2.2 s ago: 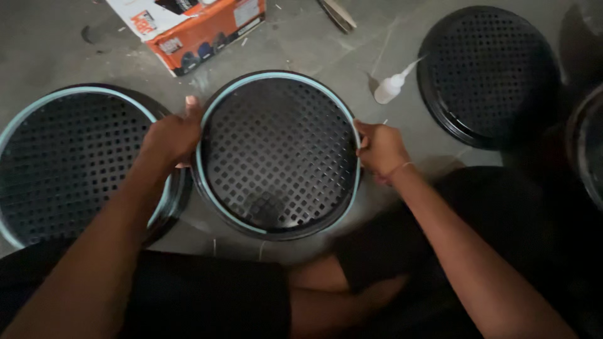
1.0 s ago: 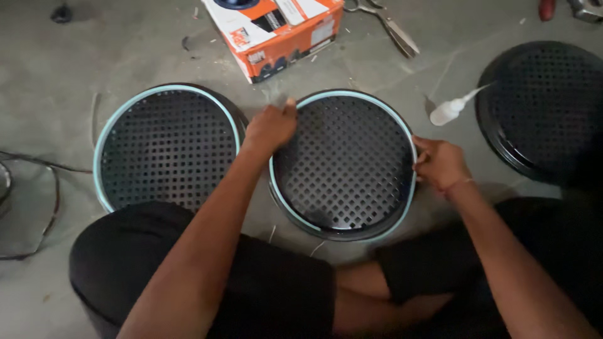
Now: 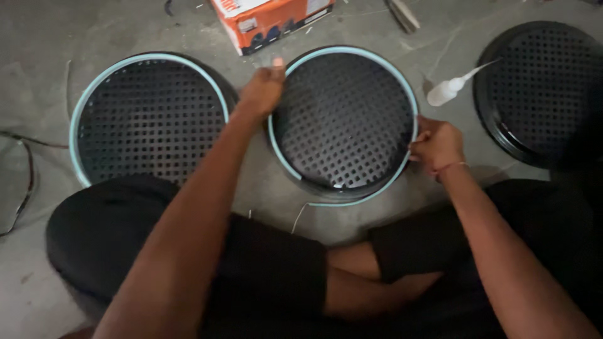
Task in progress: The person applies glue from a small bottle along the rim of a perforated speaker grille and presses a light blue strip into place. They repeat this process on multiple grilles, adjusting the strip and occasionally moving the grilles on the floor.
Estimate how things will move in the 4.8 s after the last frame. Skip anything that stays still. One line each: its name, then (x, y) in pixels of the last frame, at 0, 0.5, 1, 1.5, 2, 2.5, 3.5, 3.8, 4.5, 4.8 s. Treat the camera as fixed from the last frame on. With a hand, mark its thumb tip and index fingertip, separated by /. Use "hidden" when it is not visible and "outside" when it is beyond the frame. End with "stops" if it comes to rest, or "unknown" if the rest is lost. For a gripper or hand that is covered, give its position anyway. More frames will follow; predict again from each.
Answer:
black perforated speaker grille: (343, 122) (324, 152) (320, 146) (326, 148) (324, 146) (324, 147) (323, 143) (319, 138) (331, 156) (328, 162)
light blue strip with white wire: (343, 49) (338, 77) (335, 71) (330, 71) (335, 70) (342, 74) (338, 72) (336, 66) (347, 83) (341, 89)
left hand: (279, 61)/(269, 72) (331, 105)/(328, 99) (383, 113)/(390, 111) (383, 108)/(382, 84) (381, 108)/(380, 86) (357, 92)/(354, 72) (292, 66)/(268, 74) (298, 62)/(271, 64) (298, 65)/(276, 92) (311, 72)/(284, 81)
right hand: (412, 147)/(406, 120) (401, 148)/(396, 121) (398, 150)/(393, 122) (406, 147)/(398, 125) (407, 142)/(398, 128) (402, 139)/(403, 135) (434, 110)/(425, 126) (444, 102)/(418, 116) (456, 103)/(435, 114) (437, 113)/(424, 126)

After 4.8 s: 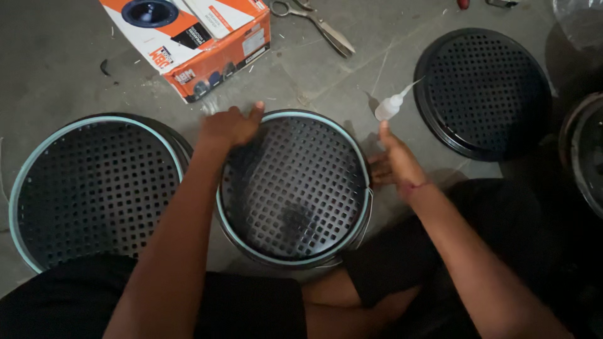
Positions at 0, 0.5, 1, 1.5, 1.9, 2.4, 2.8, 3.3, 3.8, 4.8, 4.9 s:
black perforated speaker grille: (294, 188) (302, 188) (307, 188) (306, 189) (303, 191) (302, 190) (305, 190) (305, 191) (305, 191) stops
light blue strip with white wire: (294, 114) (299, 113) (301, 112) (284, 114) (282, 117) stops
small white glue bottle: (390, 106) (390, 106) (390, 106) (385, 103) (341, 133) (270, 178) (247, 170) (239, 166) (232, 167) (256, 156) (256, 157)
left hand: (260, 103)/(235, 114) (246, 109)/(229, 147) (248, 102)/(242, 134) (255, 121)/(259, 116) (252, 123)/(262, 120) (252, 128)/(260, 119) (254, 128)/(262, 119) (255, 129)/(262, 119) (255, 128)/(262, 121) (251, 129)/(266, 117) (250, 129)/(267, 117)
right hand: (388, 126)/(380, 136) (402, 104)/(383, 116) (401, 114)/(385, 126) (381, 106)/(391, 91) (352, 146)/(360, 130) (305, 171)/(311, 152) (302, 160)/(300, 139) (300, 157)/(292, 136) (298, 159)/(286, 139) (310, 154)/(302, 133) (308, 152)/(302, 131)

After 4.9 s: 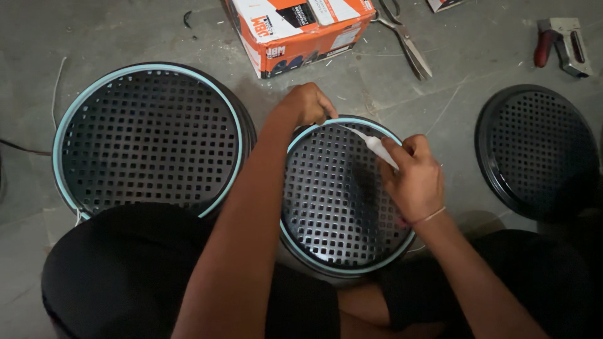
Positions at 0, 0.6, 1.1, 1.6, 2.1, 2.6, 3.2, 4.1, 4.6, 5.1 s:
black perforated speaker grille: (347, 196) (349, 195) (346, 194) (350, 197) (347, 193) (349, 193) (348, 193) (365, 191) (363, 195) (361, 194)
light blue strip with white wire: (347, 120) (349, 119) (348, 118) (351, 121) (348, 118) (349, 117) (352, 118) (361, 117) (358, 121) (355, 120)
small white glue bottle: (381, 151) (441, 161) (440, 155) (442, 181) (424, 181) (429, 145) (415, 202) (440, 160) (425, 164) (394, 187)
left hand: (316, 123)/(334, 116) (317, 123)/(333, 115) (318, 123)/(333, 113) (320, 122)/(332, 112) (317, 122)/(330, 110) (319, 121)/(330, 109) (319, 117)/(328, 110) (316, 137)/(313, 132) (321, 114)/(324, 112) (325, 123)/(332, 121)
right hand: (381, 159)/(383, 138) (436, 169)/(436, 156) (435, 163)/(441, 150) (443, 181)/(447, 168) (428, 182)/(424, 173) (431, 146)/(433, 137) (418, 199)/(416, 184) (443, 157)/(440, 149) (422, 169)/(426, 157) (388, 194)/(393, 182)

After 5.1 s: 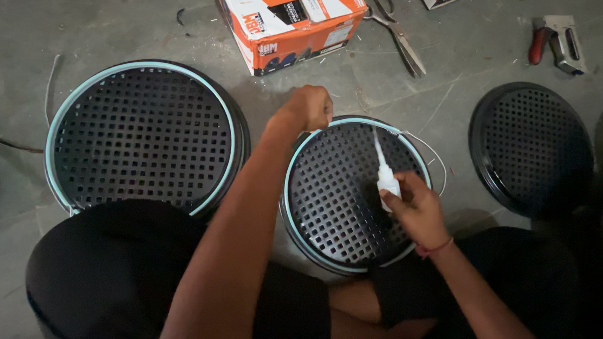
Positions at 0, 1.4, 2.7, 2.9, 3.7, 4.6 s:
small white glue bottle: (388, 186) (366, 163) (376, 157) (374, 161) (443, 192) (450, 168)
left hand: (320, 123)/(327, 121) (321, 126)/(329, 123) (320, 126)/(328, 124) (322, 127)/(329, 123) (316, 120)/(311, 116) (319, 111)/(295, 139)
right hand: (383, 193)/(387, 182) (368, 178)/(372, 156) (377, 170)/(380, 148) (377, 174)/(378, 152) (445, 192)/(443, 187) (448, 168)/(450, 160)

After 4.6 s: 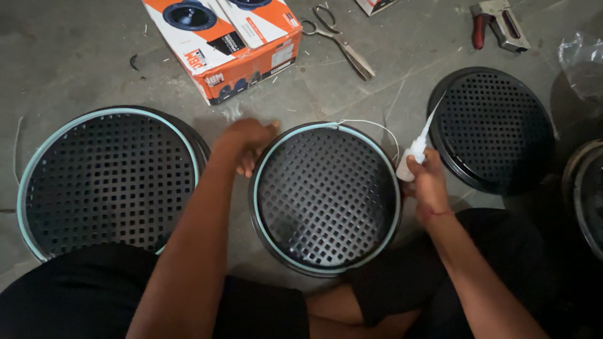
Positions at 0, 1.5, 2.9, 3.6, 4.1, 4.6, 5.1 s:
small white glue bottle: (412, 159) (369, 172) stops
left hand: (277, 125)/(258, 155) (278, 139)/(284, 137) stops
right hand: (409, 159)/(411, 151) (366, 175)/(369, 165) stops

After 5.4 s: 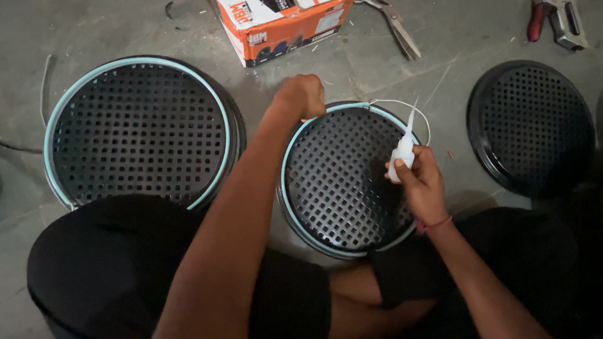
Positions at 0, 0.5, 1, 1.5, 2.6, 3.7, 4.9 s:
light blue strip with white wire: (337, 106) (343, 106) (341, 94) (334, 88) (335, 94) (324, 110) (326, 110)
small white glue bottle: (401, 158) (403, 158) (404, 157) (405, 157) (404, 157) (390, 160) (353, 159)
left hand: (314, 111)/(317, 108) (325, 107)/(327, 100) (322, 97)/(325, 95) (317, 94)/(321, 93) (320, 92)/(321, 91) (287, 129)/(294, 127) (285, 130)/(296, 128)
right hand: (399, 161)/(402, 151) (400, 161)/(404, 150) (401, 160)/(405, 149) (402, 159)/(405, 148) (400, 159)/(405, 146) (388, 165)/(393, 154) (354, 168)/(357, 150)

